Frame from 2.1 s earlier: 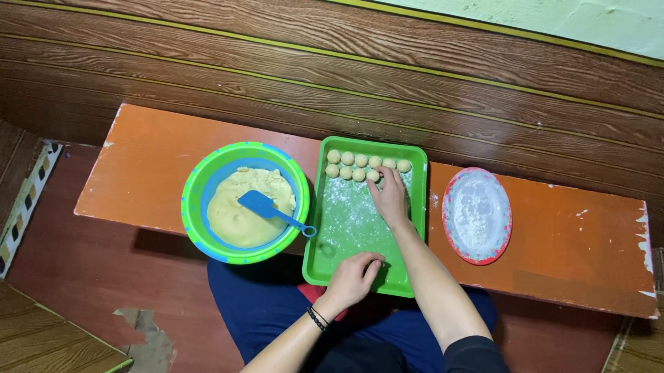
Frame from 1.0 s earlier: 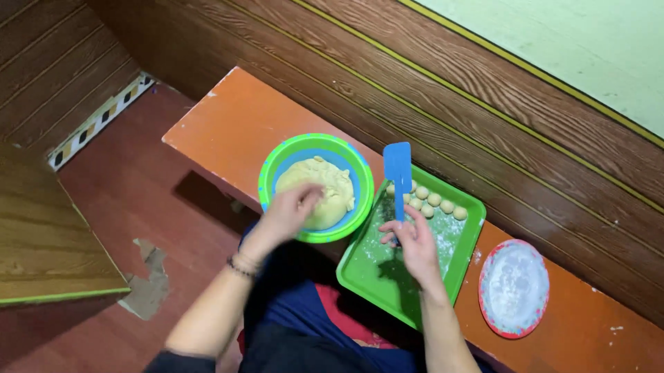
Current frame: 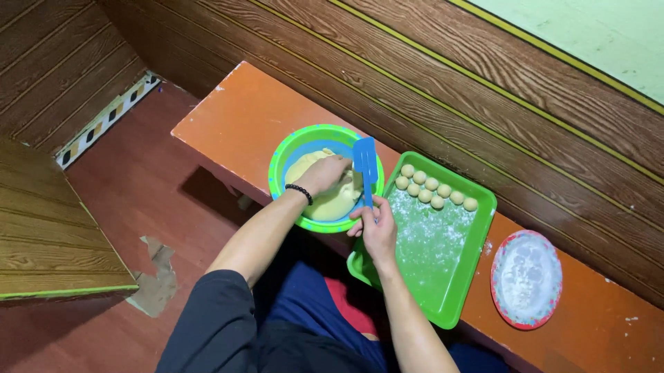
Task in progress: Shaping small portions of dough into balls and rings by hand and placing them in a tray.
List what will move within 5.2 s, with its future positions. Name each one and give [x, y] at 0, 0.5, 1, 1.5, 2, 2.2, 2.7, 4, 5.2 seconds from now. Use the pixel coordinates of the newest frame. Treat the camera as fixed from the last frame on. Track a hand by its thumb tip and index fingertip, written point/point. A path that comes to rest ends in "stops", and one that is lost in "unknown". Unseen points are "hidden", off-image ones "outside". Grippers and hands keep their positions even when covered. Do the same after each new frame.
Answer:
blue spatula: [366, 174] [372, 189] [360, 192] [355, 193] [346, 194] [346, 196] [351, 198] hidden [341, 186]
portion of dough: hidden hidden hidden hidden hidden [322, 173] [310, 187] hidden [332, 197]
left hand: [349, 178]/[345, 170] [345, 171]/[347, 170] [340, 171]/[340, 169] [335, 179]/[338, 168] [325, 181]/[333, 171] [323, 181]/[327, 171] [318, 177]/[321, 163] [312, 172]/[317, 165] [337, 203]/[342, 195]
right hand: [365, 208]/[367, 196] [378, 215]/[378, 197] [364, 207]/[362, 195] [362, 212]/[360, 204] [353, 214]/[350, 206] [355, 219]/[354, 209] [357, 218]/[360, 194] [331, 166]/[333, 167] [338, 196]/[335, 182]

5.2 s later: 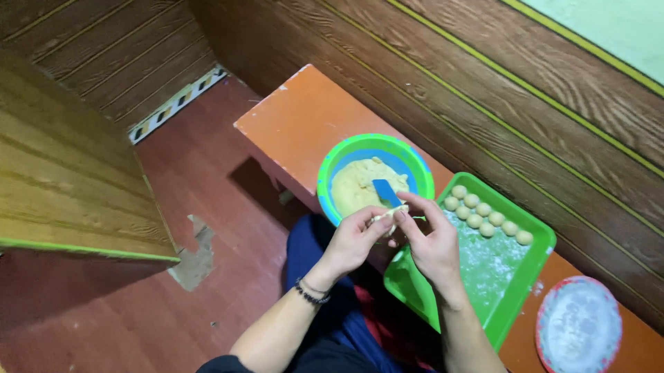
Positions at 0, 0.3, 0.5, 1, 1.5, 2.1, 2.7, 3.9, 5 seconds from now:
portion of dough: [388, 213] [398, 222] [404, 226] [455, 249] outside [580, 297] [505, 280] [491, 285] [498, 297]
left hand: [392, 221]/[397, 214] [398, 232]/[400, 222] [398, 229]/[402, 225] [451, 258]/[456, 243] [534, 228]/[639, 253] [578, 311]/[593, 308] [512, 282]/[521, 295] [494, 288]/[508, 267] [495, 304]/[508, 279]
right hand: [395, 214]/[395, 199] [403, 219]/[402, 203] [407, 217]/[405, 204] [458, 258]/[458, 235] outside [645, 326]/[602, 260] [513, 300]/[537, 272] [495, 306]/[524, 286] [497, 300]/[502, 290]

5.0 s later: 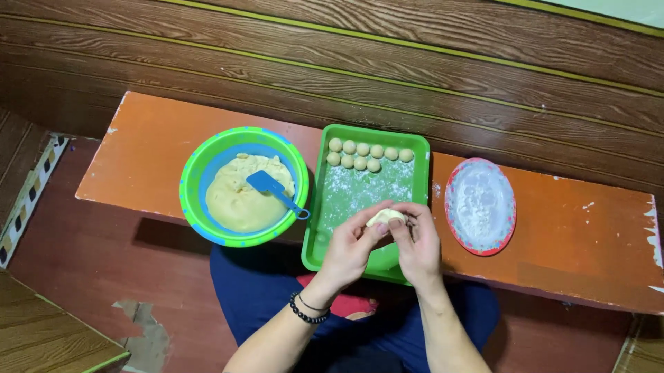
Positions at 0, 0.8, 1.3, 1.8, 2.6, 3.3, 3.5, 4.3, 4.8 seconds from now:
portion of dough: [386, 218] [280, 177] [237, 160] [236, 163] [352, 195] [374, 201] [379, 204] [381, 211] [395, 219]
left hand: [382, 226]/[385, 199] [290, 180]/[285, 169] [201, 180]/[229, 158] [204, 181]/[229, 159] [350, 198]/[351, 188] [368, 202]/[368, 192] [375, 205]/[379, 197] [387, 208]/[387, 216] [390, 221]/[398, 226]
right hand: [387, 221]/[389, 210] [336, 197]/[333, 183] [283, 146]/[274, 138] [253, 134]/[252, 129] [356, 201]/[352, 189] [378, 199]/[373, 187] [389, 203]/[383, 186] [390, 219]/[388, 208] [398, 224]/[393, 208]

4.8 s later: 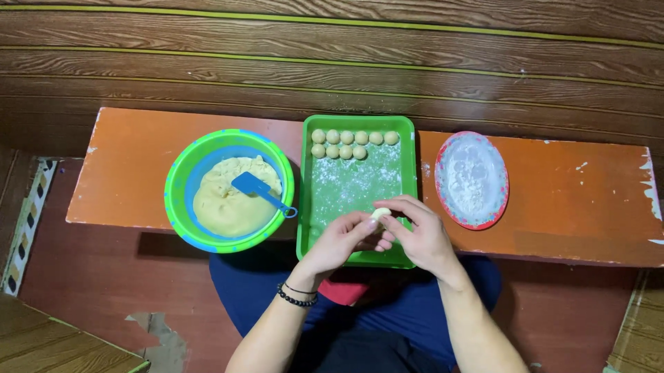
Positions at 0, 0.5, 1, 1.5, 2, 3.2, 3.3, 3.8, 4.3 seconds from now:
left hand: [374, 218]/[385, 220] [375, 218]/[383, 215] [383, 235]/[390, 227] [378, 231]/[385, 221] [376, 231]/[384, 226] [376, 224]/[380, 215] [375, 224]/[379, 216] [373, 226]/[375, 211] [373, 225]/[370, 216]
right hand: [383, 219]/[376, 204] [377, 215]/[369, 194] [381, 212]/[369, 209] [389, 198]/[375, 200] [388, 193]/[378, 191] [373, 209]/[368, 197] [370, 215]/[365, 198] [383, 228]/[374, 200] [375, 219]/[371, 204]

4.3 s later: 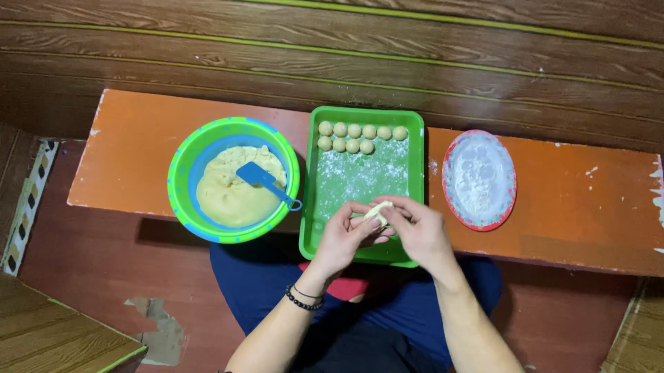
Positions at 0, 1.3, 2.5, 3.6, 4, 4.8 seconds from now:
left hand: [378, 219]/[375, 210] [367, 214]/[373, 200] [375, 209]/[401, 183] [374, 222]/[374, 187] [383, 218]/[402, 212] [392, 216]/[394, 207]
right hand: [381, 213]/[378, 198] [376, 220]/[375, 204] [361, 241]/[363, 181] [354, 243]/[361, 186] [394, 190]/[393, 154] [382, 217]/[375, 193]

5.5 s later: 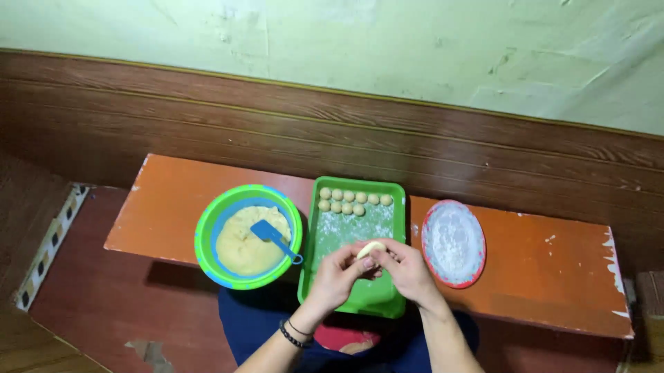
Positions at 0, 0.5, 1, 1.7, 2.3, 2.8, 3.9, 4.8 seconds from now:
left hand: [373, 262]/[375, 254] [365, 263]/[368, 255] [372, 263]/[377, 260] [358, 259]/[363, 254] [361, 254]/[366, 250] [357, 257]/[363, 251] [362, 262]/[362, 251] [365, 262]/[367, 255]
right hand: [372, 251]/[363, 244] [366, 248]/[358, 237] [366, 241]/[355, 240] [362, 238]/[351, 232] [362, 238]/[353, 230] [359, 235]/[354, 221] [360, 258]/[353, 238] [366, 237]/[355, 234]

